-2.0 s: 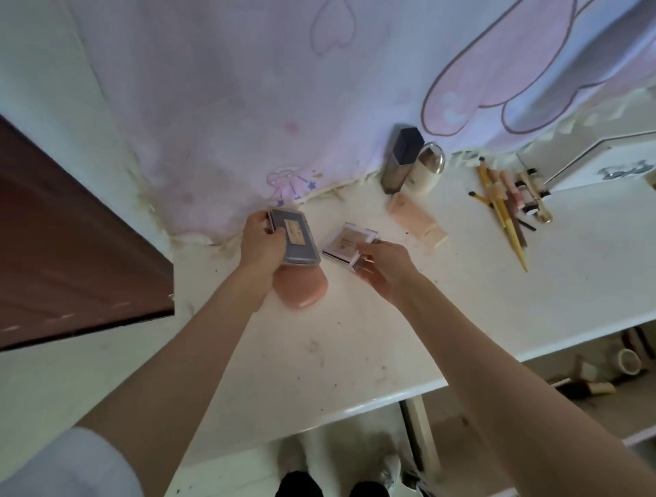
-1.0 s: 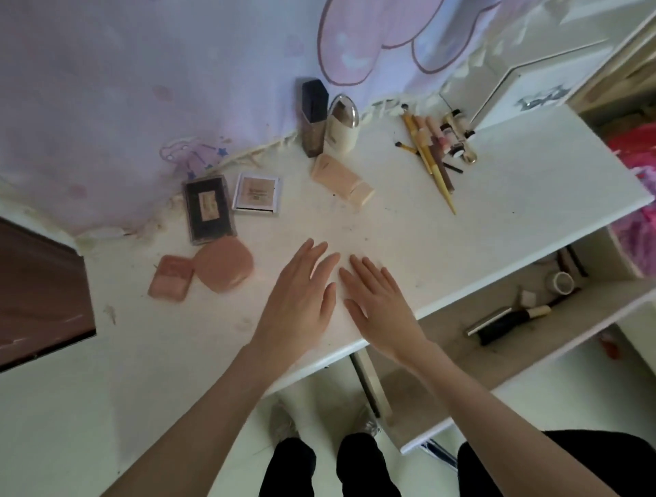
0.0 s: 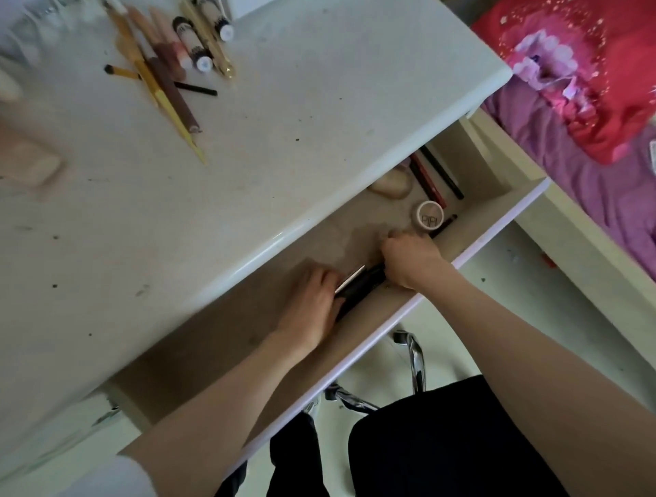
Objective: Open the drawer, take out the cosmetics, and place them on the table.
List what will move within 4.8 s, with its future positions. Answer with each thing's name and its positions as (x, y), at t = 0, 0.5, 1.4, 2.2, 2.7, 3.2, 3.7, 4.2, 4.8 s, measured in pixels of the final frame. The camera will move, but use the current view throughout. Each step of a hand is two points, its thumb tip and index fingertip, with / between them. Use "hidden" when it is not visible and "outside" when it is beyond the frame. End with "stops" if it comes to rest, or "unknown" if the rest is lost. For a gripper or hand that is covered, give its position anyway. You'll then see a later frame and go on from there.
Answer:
navy tube and silver pen bunch: (351, 287) (346, 292) (280, 299) (146, 120) (139, 89) (146, 90) stops
concealer tube and black pencil bunch: (379, 272) (371, 278) (341, 303) (252, 80) (253, 69) stops
small round white jar: (428, 215) (428, 215) (428, 215) (428, 215) (428, 215) (428, 215) (428, 215) (427, 214) (413, 223)
small beige square compact: (383, 249) (383, 249) (383, 249) (383, 249) (383, 249) (383, 249) (383, 249) (383, 249) (368, 268)
left hand: (342, 293)/(342, 270) (338, 299)/(330, 282) (280, 307)/(277, 319) (143, 108)/(120, 115) (148, 116)/(122, 88) (166, 137)/(130, 98) (212, 230)/(187, 193) (354, 271)/(390, 238) (385, 261)/(391, 253)
right hand: (391, 258)/(386, 241) (378, 271)/(380, 261) (347, 312)/(353, 319) (254, 104)/(262, 104) (257, 53)/(276, 52) (267, 120)/(274, 84) (290, 235)/(301, 186) (447, 224)/(437, 218) (420, 224)/(423, 205)

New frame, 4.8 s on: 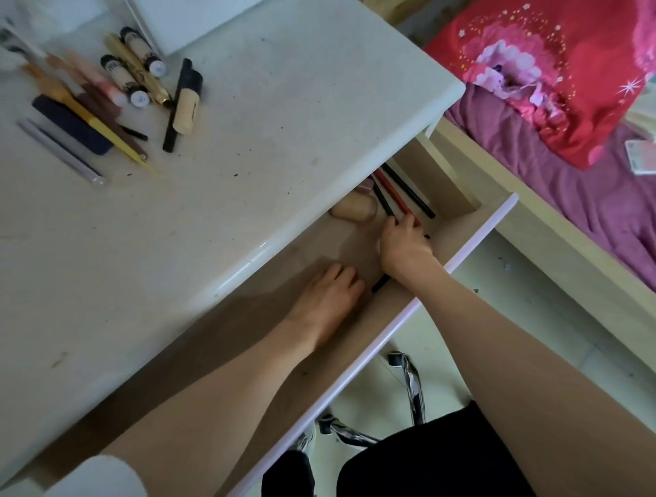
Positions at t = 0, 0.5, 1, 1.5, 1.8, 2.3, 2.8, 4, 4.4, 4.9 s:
small round white jar: (384, 246) (361, 263) (28, 347) outside outside outside stops
small beige square compact: (331, 308) (298, 341) outside outside outside outside hidden hidden hidden hidden
thin black eyeliner pencil: (381, 282) (381, 282) (381, 282) (381, 282) (381, 282) (381, 282) (381, 282) (401, 261) (382, 265) (325, 288)
bunch of red and black pencils: (397, 194) (397, 194) (397, 194) (397, 194) (397, 194) (397, 194) (397, 194) (387, 189) (403, 209) (384, 225)
left hand: (353, 292)/(360, 283) (312, 351)/(308, 317) outside outside outside outside (83, 416)/(70, 348) (383, 271)/(384, 272) (367, 281)/(364, 288) (299, 309)/(305, 311)
right hand: (390, 248)/(393, 226) (342, 273)/(357, 231) outside/(19, 302) outside outside outside (174, 387)/(201, 324) (399, 212)/(403, 199) (401, 221)/(395, 220) (373, 233)/(359, 231)

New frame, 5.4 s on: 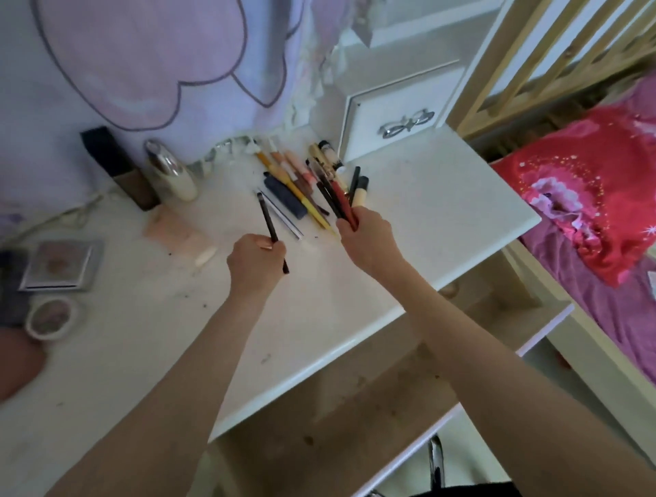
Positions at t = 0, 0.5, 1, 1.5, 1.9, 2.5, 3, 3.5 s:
wooden drawer with lilac front: (390, 384) (390, 384) (390, 384) (390, 384) (380, 371) (380, 382) (382, 364) (372, 369)
thin black eyeliner pencil: (272, 231) (258, 200) stops
bunch of red and black pencils: (337, 200) (311, 176) (307, 183) stops
left hand: (277, 241)/(278, 245) (289, 226)/(261, 199) (293, 249)/(267, 217) (410, 423)/(408, 387) (407, 450)/(422, 404) outside/(443, 447) (429, 467)/(441, 426) (421, 408)/(428, 391)
right hand: (342, 214)/(342, 222) (329, 185)/(321, 175) (348, 236)/(340, 215) (459, 379)/(503, 371) (444, 389)/(443, 398) (458, 434)/(463, 445) (452, 398)/(448, 401) (460, 390)/(447, 410)

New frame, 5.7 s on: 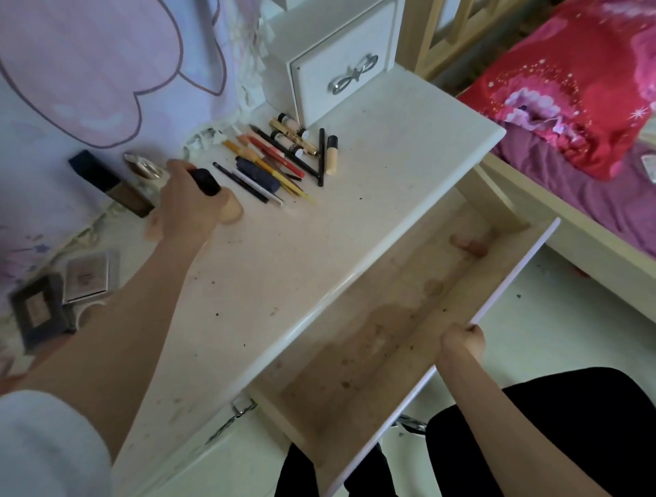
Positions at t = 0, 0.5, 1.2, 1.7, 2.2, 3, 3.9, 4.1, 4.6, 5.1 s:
wooden drawer with lilac front: (400, 323) (400, 321) (410, 312) (434, 292) (432, 292) (394, 302) (368, 274) (369, 273) (355, 282) hidden
foundation bottle with black cap: (218, 198) (212, 192) (200, 177) stops
pink lip gloss tube: (468, 245) (468, 245) (468, 245) (478, 246) (456, 248) (357, 214) (264, 205) (264, 204) (258, 206) hidden
left hand: (226, 187)/(190, 173) (218, 197)/(198, 185) (372, 267)/(373, 245) (449, 260)/(477, 237) (447, 251)/(443, 242) (350, 206)/(363, 215) (247, 196)/(240, 198) (250, 203)/(243, 199) (277, 279)/(260, 248) outside
right hand: (457, 329)/(463, 324) (450, 320)/(443, 331) (457, 316)/(454, 330) (467, 311)/(455, 316) (463, 314)/(458, 317) (455, 284)/(440, 288) (386, 250)/(378, 246) (393, 239)/(376, 241) (352, 244)/(372, 232) outside

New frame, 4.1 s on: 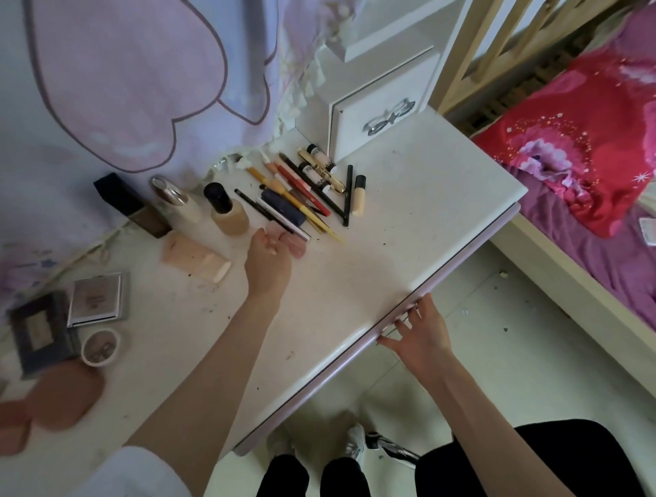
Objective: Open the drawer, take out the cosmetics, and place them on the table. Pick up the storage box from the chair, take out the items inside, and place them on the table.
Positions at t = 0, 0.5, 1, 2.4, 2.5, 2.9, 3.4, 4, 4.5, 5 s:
wooden drawer with lilac front: (387, 324) (378, 338) hidden hidden hidden hidden hidden hidden hidden hidden
left hand: (274, 238)/(265, 230) (298, 324)/(280, 286) outside unknown
right hand: (414, 292)/(397, 290) (382, 303)/(397, 286) outside unknown

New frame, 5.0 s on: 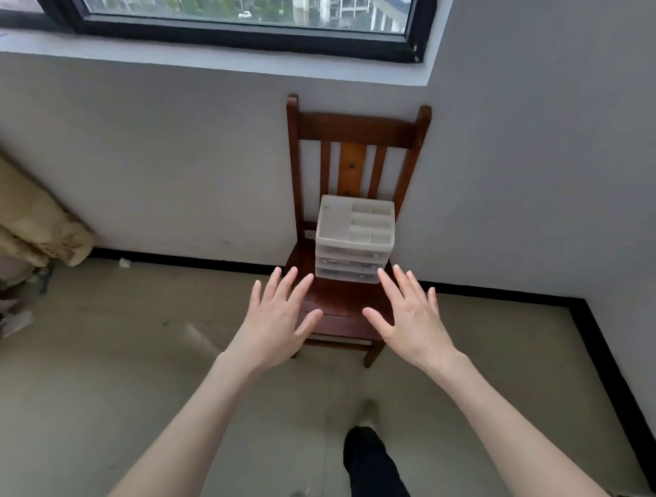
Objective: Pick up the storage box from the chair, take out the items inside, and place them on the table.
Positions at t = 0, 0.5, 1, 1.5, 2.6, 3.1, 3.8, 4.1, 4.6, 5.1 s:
clear plastic storage box drawer: (352, 254) (352, 254) (345, 257) (346, 268) (347, 283) stops
false eyelash box: hidden hidden hidden (358, 259) (358, 265) (360, 265) (371, 277) (374, 276) (378, 243) (508, 255)
clear nine-pan eyeshadow palette: hidden hidden hidden (334, 256) (334, 256) (334, 256) (342, 263) (340, 261) (342, 229) (459, 204)
left hand: (316, 307)/(309, 268) (354, 248)/(346, 241) (332, 244)/(346, 249) (328, 260)/(346, 268) (344, 259)/(341, 257) (346, 261)/(345, 261) (343, 269)/(333, 259) (340, 255)/(336, 258) (336, 219)/(339, 226) (456, 193)/(459, 201)
right hand: (365, 306)/(380, 264) (372, 239)/(375, 220) (369, 240)/(368, 224) (368, 241)/(369, 225) (370, 258)/(370, 259) (371, 260)/(373, 267) (380, 270)/(379, 271) (384, 272)/(380, 270) (391, 243)/(387, 240) (525, 263)/(521, 259)

